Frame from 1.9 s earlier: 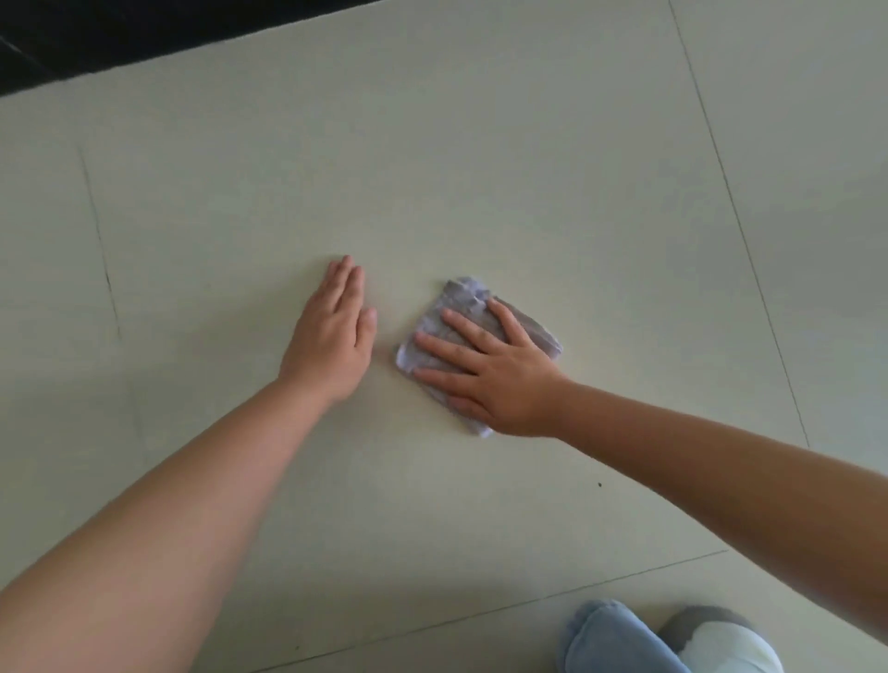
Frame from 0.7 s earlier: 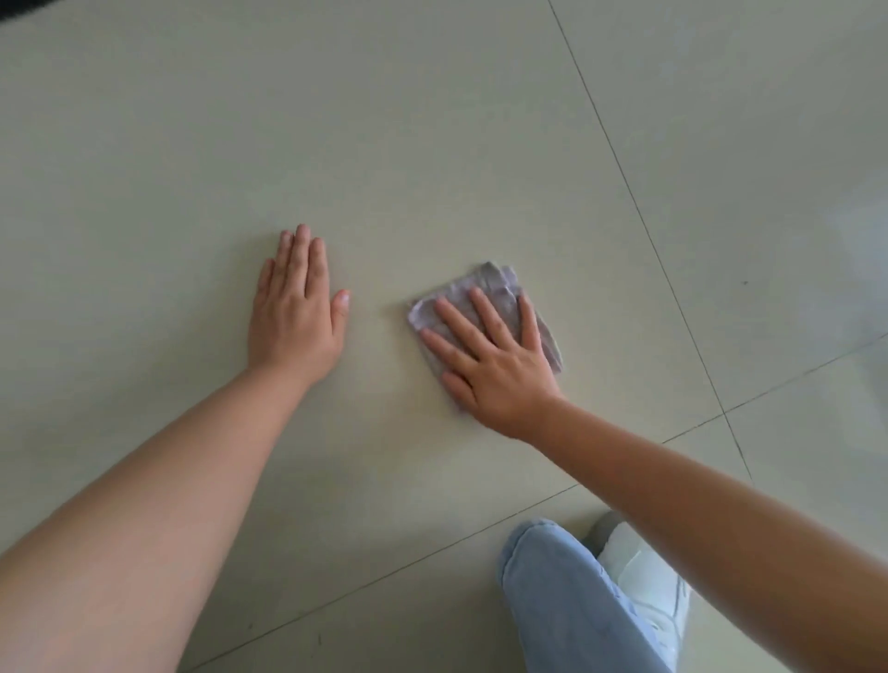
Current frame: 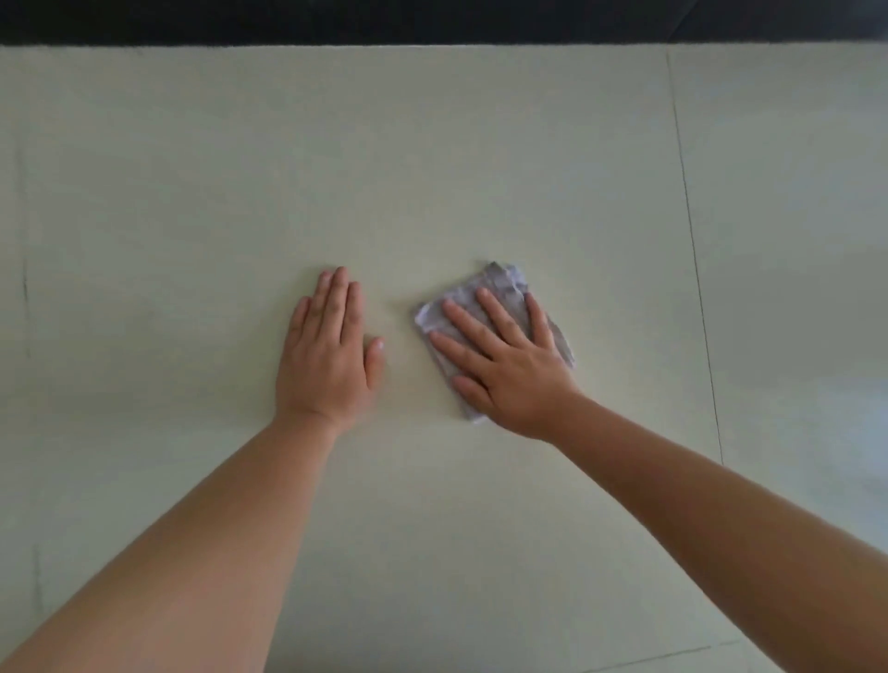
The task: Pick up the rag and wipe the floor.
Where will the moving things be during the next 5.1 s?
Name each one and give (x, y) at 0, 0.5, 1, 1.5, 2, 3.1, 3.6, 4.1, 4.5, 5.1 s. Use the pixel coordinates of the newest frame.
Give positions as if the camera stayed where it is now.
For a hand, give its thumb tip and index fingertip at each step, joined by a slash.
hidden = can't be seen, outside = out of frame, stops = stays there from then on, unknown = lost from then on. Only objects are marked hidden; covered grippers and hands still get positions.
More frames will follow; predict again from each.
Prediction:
gray-purple rag: (493, 337) (398, 142) (579, 384) (648, 451) (710, 353) (832, 361) (641, 322) (737, 474) (712, 465) outside
left hand: (374, 339)/(345, 300) (370, 318)/(340, 283) (377, 343)/(349, 289) (515, 335)/(492, 268) (588, 388)/(526, 325) (573, 383)/(530, 326) (569, 378)/(529, 320) (584, 398)/(527, 347) (579, 388)/(519, 343) (701, 362)/(640, 322)
right hand: (450, 360)/(440, 335) (351, 161)/(335, 121) (541, 396)/(531, 389) (613, 477)/(576, 430) (668, 343)/(678, 298) (787, 341)/(796, 307) (600, 343)/(576, 305) (723, 509)/(685, 459) (681, 497)/(676, 461) outside

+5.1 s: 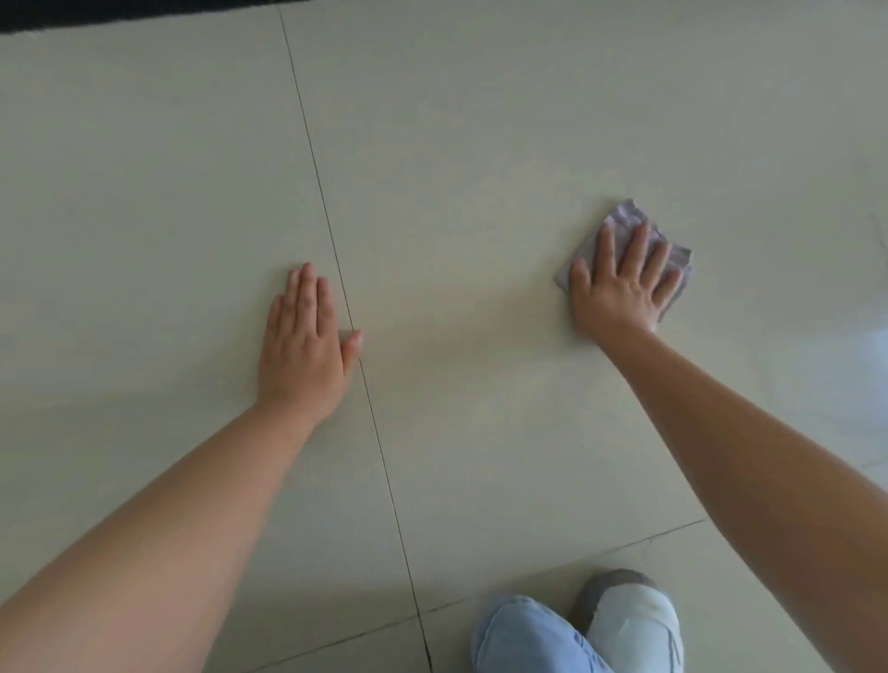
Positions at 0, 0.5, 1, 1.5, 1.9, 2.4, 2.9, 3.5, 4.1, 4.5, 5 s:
gray-purple rag: (626, 265) (670, 272) (597, 299) (417, 159) (537, 71) (525, 279) (567, 305) (764, 388) (776, 394) (663, 244) (785, 190)
left hand: (353, 329)/(312, 294) (336, 296)/(288, 262) (324, 277)/(275, 250) (317, 270)/(270, 239) (314, 270)/(266, 237) (310, 274)/(270, 245) (373, 319)/(340, 253) (551, 269)/(495, 233) (536, 263)/(496, 234) (539, 267)/(495, 237) (531, 212)/(487, 178)
right hand: (569, 260)/(600, 222) (619, 266)/(643, 232) (547, 318)/(540, 276) (365, 183)/(369, 135) (495, 59)/(520, 21) (475, 302)/(482, 282) (514, 336)/(508, 288) (712, 385)/(704, 364) (727, 397)/(704, 382) (618, 249)/(614, 218) (743, 177)/(767, 147)

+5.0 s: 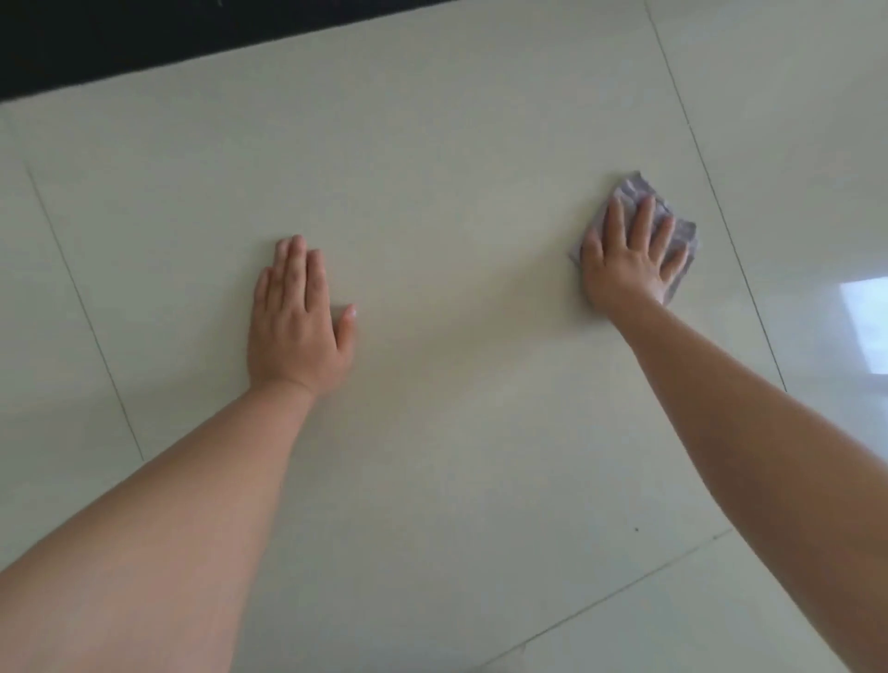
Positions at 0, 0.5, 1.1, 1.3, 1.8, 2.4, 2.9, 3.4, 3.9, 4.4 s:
gray-purple rag: (635, 240) (602, 198) (496, 336) (525, 361) (596, 379) (656, 258) (702, 113) (739, 77) (775, 240) (783, 230)
left hand: (348, 309)/(307, 266) (342, 306)/(305, 270) (338, 306)/(304, 275) (344, 299)/(307, 268) (456, 326)/(416, 301) (563, 268)/(502, 255) (540, 210)/(485, 185) (533, 208)/(487, 186) (536, 208)/(487, 195) (634, 224)/(603, 164)
right hand: (590, 231)/(615, 192) (563, 189)/(583, 149) (469, 373)/(468, 347) (522, 413)/(517, 394) (558, 422)/(559, 367) (616, 282)/(606, 243) (656, 118)/(672, 72) (691, 65)/(714, 31) (729, 251)/(716, 241) (757, 251)/(714, 224)

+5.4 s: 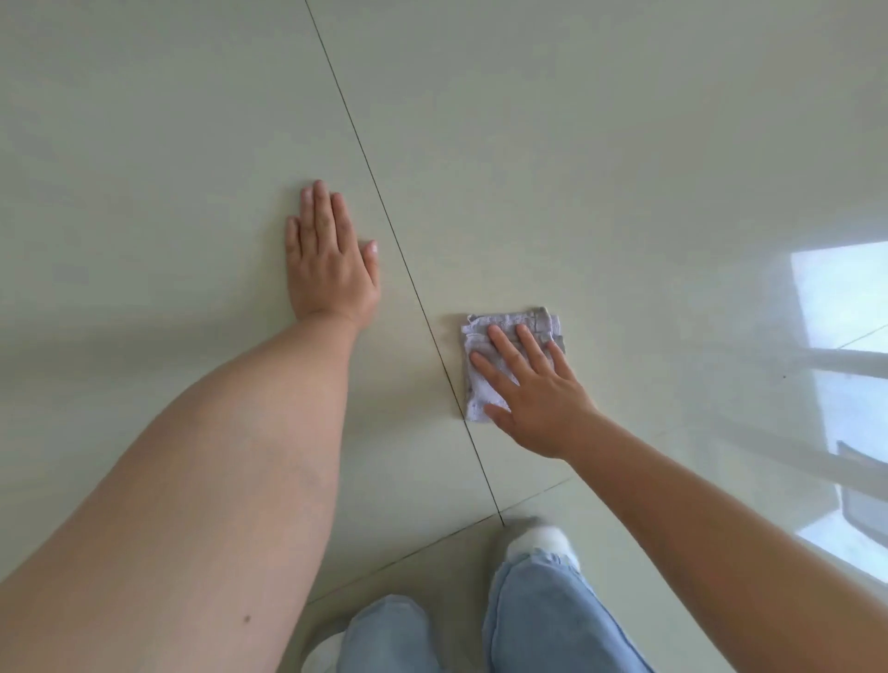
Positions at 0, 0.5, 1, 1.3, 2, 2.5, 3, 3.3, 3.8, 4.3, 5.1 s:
gray-purple rag: (515, 365) (610, 220) (686, 304) (473, 248) (451, 191) (359, 18) (549, 288) (544, 284) (761, 323) (662, 290) (761, 143)
left hand: (365, 239)/(327, 190) (373, 244)/(323, 197) (375, 244)/(326, 198) (371, 255)/(331, 221) (364, 242)/(326, 200) (358, 240)/(319, 198) (369, 254)/(338, 234) (369, 248)/(331, 225) (474, 207)/(448, 139) (500, 175)/(450, 130) (489, 174)/(437, 145)
right hand: (478, 398)/(468, 342) (568, 220)/(594, 183) (641, 292)/(672, 266) (427, 269)/(427, 231) (421, 226)/(407, 203) (323, 47)/outside (514, 302)/(516, 290) (506, 308)/(512, 274) (714, 333)/(719, 300) (629, 303)/(618, 279) (713, 149)/(713, 131)

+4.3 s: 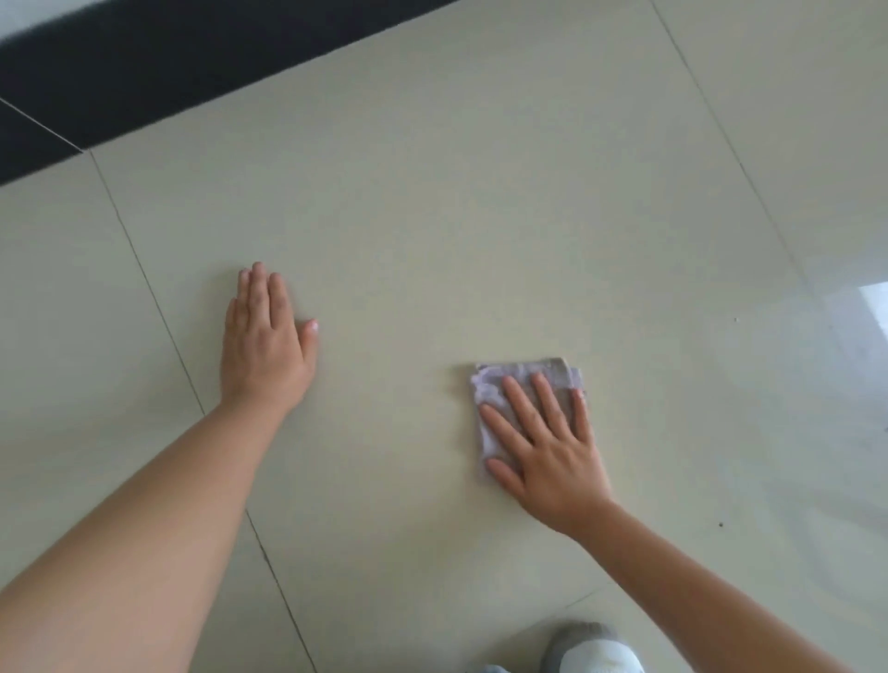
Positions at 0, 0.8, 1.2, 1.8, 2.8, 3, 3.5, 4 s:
gray-purple rag: (530, 419) (609, 249) (382, 117) (555, 376) (706, 415) (774, 428) (703, 404) (649, 337)
left hand: (308, 324)/(263, 283) (305, 321)/(263, 294) (301, 306)/(259, 284) (304, 317)/(261, 295) (509, 332)/(483, 268) (524, 317)/(498, 257) (524, 280)/(469, 244) (518, 289)/(469, 261)
right hand: (484, 442)/(487, 405) (551, 263)/(571, 234) (340, 134)/(346, 88) (514, 404)/(512, 372) (678, 452)/(659, 389) (737, 451)/(722, 386) (679, 419)/(650, 379) (620, 348)/(600, 320)

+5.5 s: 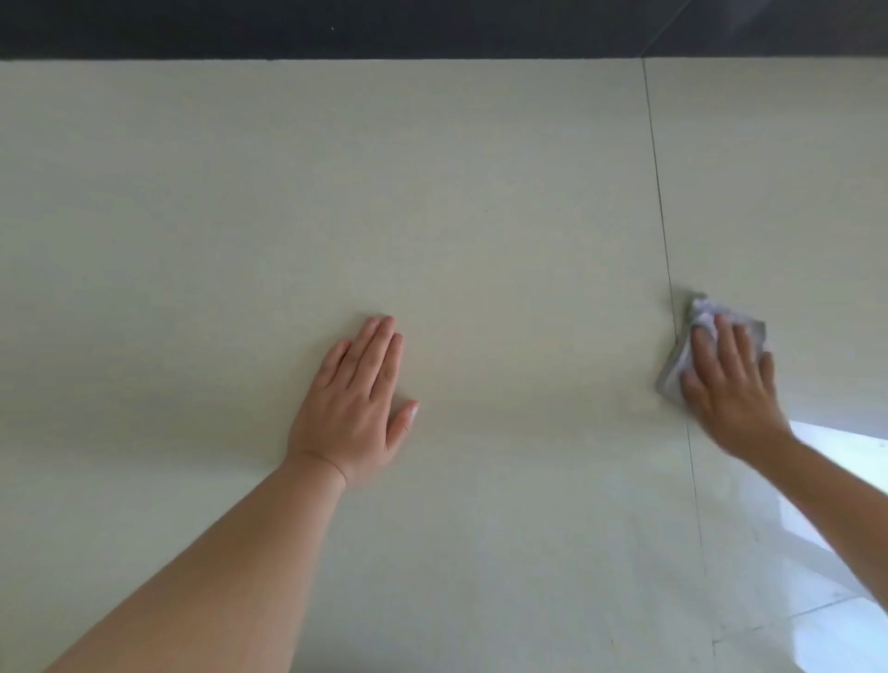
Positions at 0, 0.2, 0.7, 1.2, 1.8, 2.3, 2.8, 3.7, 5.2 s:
gray-purple rag: (713, 358) (655, 183) (568, 479) (579, 521) (850, 423) (884, 446) (783, 411) (641, 169) hidden
left hand: (411, 377)/(382, 329) (404, 389)/(382, 327) (404, 400)/(376, 348) (418, 391)/(402, 318) (591, 368)/(576, 305) (605, 341)/(538, 284) (579, 336)/(536, 288) (575, 328)/(538, 283) unknown
right hand: (673, 363)/(683, 337) (620, 186)/(641, 150) (539, 488)/(550, 465) (540, 562)/(541, 497) (802, 417)/(818, 379) (854, 449)/(852, 411) (740, 421)/(733, 379) (610, 193)/(607, 143) unknown

